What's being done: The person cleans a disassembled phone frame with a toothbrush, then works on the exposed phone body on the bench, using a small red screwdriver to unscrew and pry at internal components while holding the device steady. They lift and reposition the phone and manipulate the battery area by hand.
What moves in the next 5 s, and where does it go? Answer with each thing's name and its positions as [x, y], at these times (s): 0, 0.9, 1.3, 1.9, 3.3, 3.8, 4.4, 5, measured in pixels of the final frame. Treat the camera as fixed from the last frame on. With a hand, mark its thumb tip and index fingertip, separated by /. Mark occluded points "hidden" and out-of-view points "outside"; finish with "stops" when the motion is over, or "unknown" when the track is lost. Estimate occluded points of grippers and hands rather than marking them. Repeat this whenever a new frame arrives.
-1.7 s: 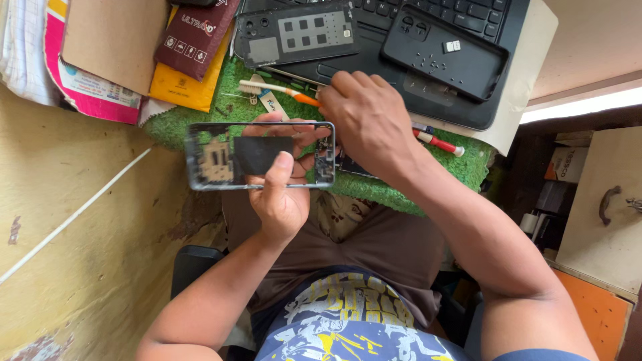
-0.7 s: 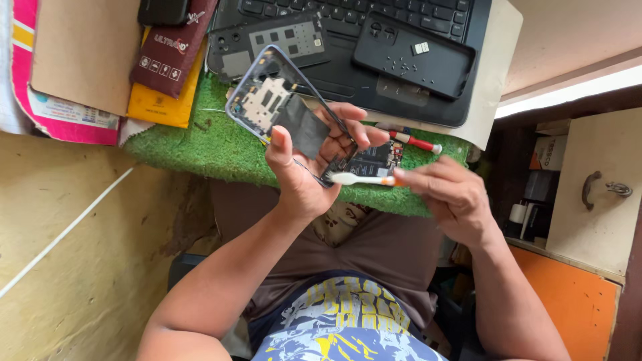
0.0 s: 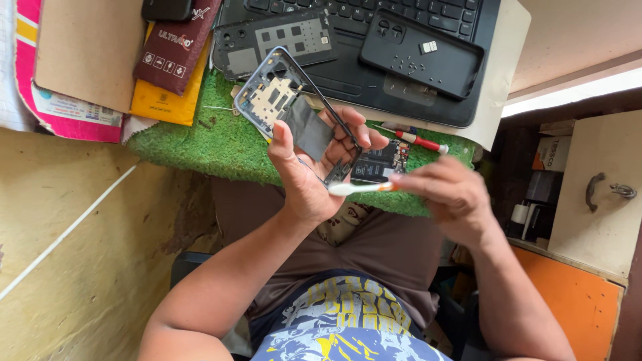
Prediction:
hollow phone frame: [298, 118] [279, 121] [280, 125] [280, 117] [285, 133] [323, 133] [324, 124] [369, 152]
orange and white toothbrush: [389, 186] [378, 186] [394, 159] [373, 191] [394, 174] [396, 177] [412, 175] [436, 129]
left hand: [268, 122]/[352, 128] [241, 125]/[323, 117] [240, 128]/[329, 115] [234, 133]/[329, 112] [251, 180]/[345, 123] [285, 167]/[379, 143] [279, 119]/[372, 110] [338, 137]/[390, 144]
right hand: [421, 186]/[396, 178] [421, 201]/[388, 185] [422, 175]/[401, 153] [396, 210]/[375, 188] [427, 188]/[403, 166] [421, 171]/[402, 163] [426, 177]/[422, 164] [459, 144]/[451, 125]

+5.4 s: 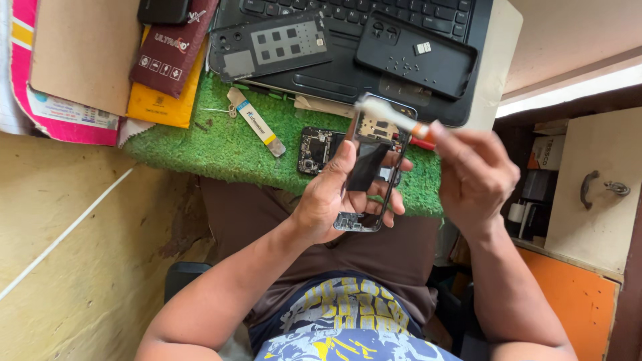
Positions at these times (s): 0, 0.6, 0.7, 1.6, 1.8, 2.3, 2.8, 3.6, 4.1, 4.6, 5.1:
hollow phone frame: [373, 162] [392, 150] [398, 161] [405, 190] [410, 184] [357, 174] [245, 40] [286, 39] [255, 55] stops
orange and white toothbrush: [419, 130] [502, 126] [476, 135] [469, 182] [467, 186] [487, 131] [486, 123] [424, 107] [288, 118] [262, 121] [264, 114]
small red screwdriver: [419, 142] [419, 142] [419, 142] [419, 142] [419, 142] [419, 142] [419, 142] [419, 142] [419, 142] [407, 137] [440, 137]
left hand: [342, 143]/[388, 132] [402, 193]/[391, 123] [406, 200]/[401, 132] [400, 201]/[408, 159] [403, 198]/[411, 162] [344, 130]/[383, 136] [242, 17]/[240, 33] [288, 65]/[281, 41] [253, 103]/[260, 101] [242, 116]/[239, 111] [267, 128]/[253, 110]
right hand: [454, 147]/[437, 127] [455, 152]/[444, 147] [432, 162]/[426, 155] [417, 177]/[421, 170] [415, 179]/[419, 171] [454, 152]/[451, 139] [456, 152]/[456, 132] [445, 134]/[441, 119] [346, 133]/[337, 105] [434, 155]/[435, 141] [452, 149]/[462, 143]

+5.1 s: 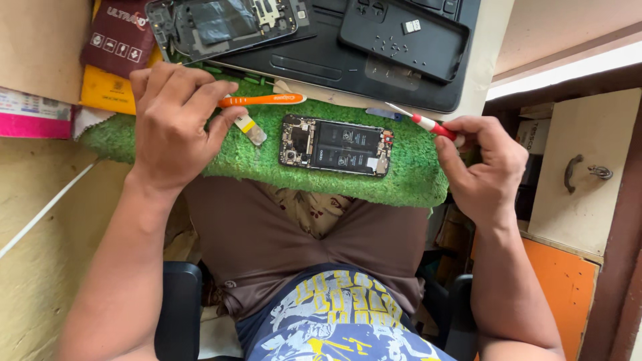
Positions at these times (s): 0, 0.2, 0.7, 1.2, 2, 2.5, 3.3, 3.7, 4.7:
small red screwdriver: [429, 124] [448, 128] [449, 124] [446, 131] [444, 131] [444, 132] [448, 142] [427, 155] [426, 157]
left hand: [245, 116]/[229, 96] [249, 119]/[235, 99] [362, 180]/[367, 149] [371, 183]/[378, 154] [372, 178]/[378, 149] [371, 177]/[377, 152] [372, 180]/[377, 154] [369, 187]/[376, 157] [364, 188]/[373, 159]
right hand: [440, 136]/[451, 129] [462, 136]/[475, 125] [463, 116]/[491, 90] [460, 128]/[483, 109] [452, 129]/[476, 109] [453, 131]/[476, 112] [455, 140]/[463, 111] [403, 165]/[397, 137] [392, 168]/[389, 150]

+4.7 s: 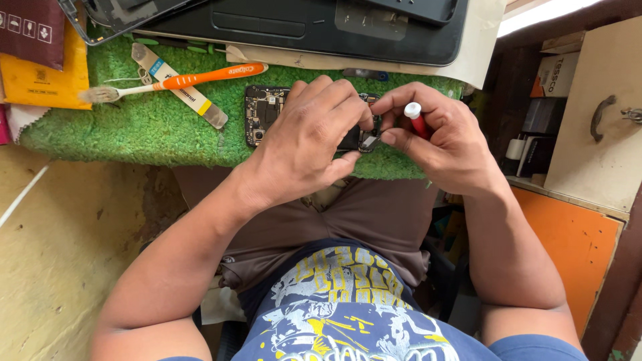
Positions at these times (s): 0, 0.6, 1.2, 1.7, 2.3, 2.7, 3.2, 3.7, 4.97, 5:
small red screwdriver: [418, 124] [451, 112] [450, 137] [449, 135] [448, 179] [439, 156] [448, 154] [439, 154] [458, 94] [456, 93]
small silver and black phone module: [369, 139] [397, 124] [388, 136] [381, 138] [378, 162] [375, 167] [372, 163] [372, 168] [276, 23] [276, 23]
left hand: [354, 160]/[360, 128] [375, 149]/[390, 106] [379, 151]/[374, 143] [375, 155]/[378, 136] [373, 172]/[377, 147] [372, 173]/[376, 156] [369, 172]/[373, 159] [372, 177]/[374, 163] [328, 113]/[329, 99] [340, 126]/[337, 113]
right hand: [386, 134]/[381, 113] [416, 119]/[414, 96] [403, 136]/[406, 119] [400, 141]/[409, 118] [392, 167]/[401, 155] [390, 161]/[398, 161] [395, 154]/[402, 155] [381, 167]/[391, 160] [446, 92]/[484, 58] [441, 95]/[486, 56]

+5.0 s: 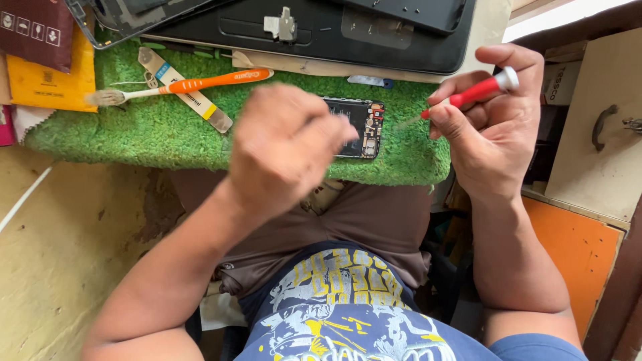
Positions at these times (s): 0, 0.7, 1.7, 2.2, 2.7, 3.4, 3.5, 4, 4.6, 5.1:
small red screwdriver: [459, 100] [439, 130] [452, 110] [445, 118] [462, 112] [456, 103] [454, 102] [450, 102] stops
left hand: [343, 131]/[341, 119] [358, 161]/[352, 143] [358, 165]/[353, 145] [361, 164]/[353, 146] [360, 120]/[352, 117] [359, 115]/[349, 111] [359, 115]/[348, 113] [352, 116]/[342, 114] [347, 114]/[340, 110] [344, 116]/[337, 112]
right hand: [444, 102]/[489, 65] [420, 131]/[489, 91] [442, 108]/[499, 91] [436, 118]/[492, 100] [450, 113]/[517, 95] [440, 101]/[504, 81] [438, 100]/[503, 80] [434, 101]/[497, 79] [430, 101]/[496, 78] [428, 101]/[498, 75]

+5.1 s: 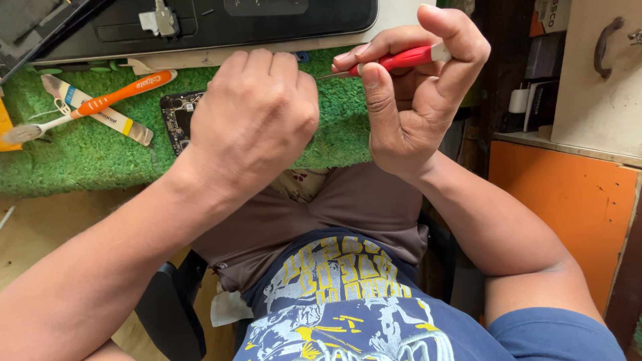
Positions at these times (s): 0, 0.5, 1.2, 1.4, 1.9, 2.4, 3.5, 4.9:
small red screwdriver: [383, 64] [384, 63] [387, 62] [389, 60] stops
left hand: [290, 100]/[282, 98] [292, 103]/[283, 101] [285, 93]/[278, 93] [289, 86]/[278, 84] [286, 78]/[281, 81] [293, 76]/[291, 77] [304, 119]/[296, 111] [319, 107]/[310, 104]
right hand: [365, 67]/[427, 21] [367, 65]/[428, 26] [368, 64]/[428, 25] [369, 62]/[428, 24] [377, 59]/[436, 21] [374, 60]/[430, 20] [383, 63]/[435, 18] [376, 61]/[431, 18]

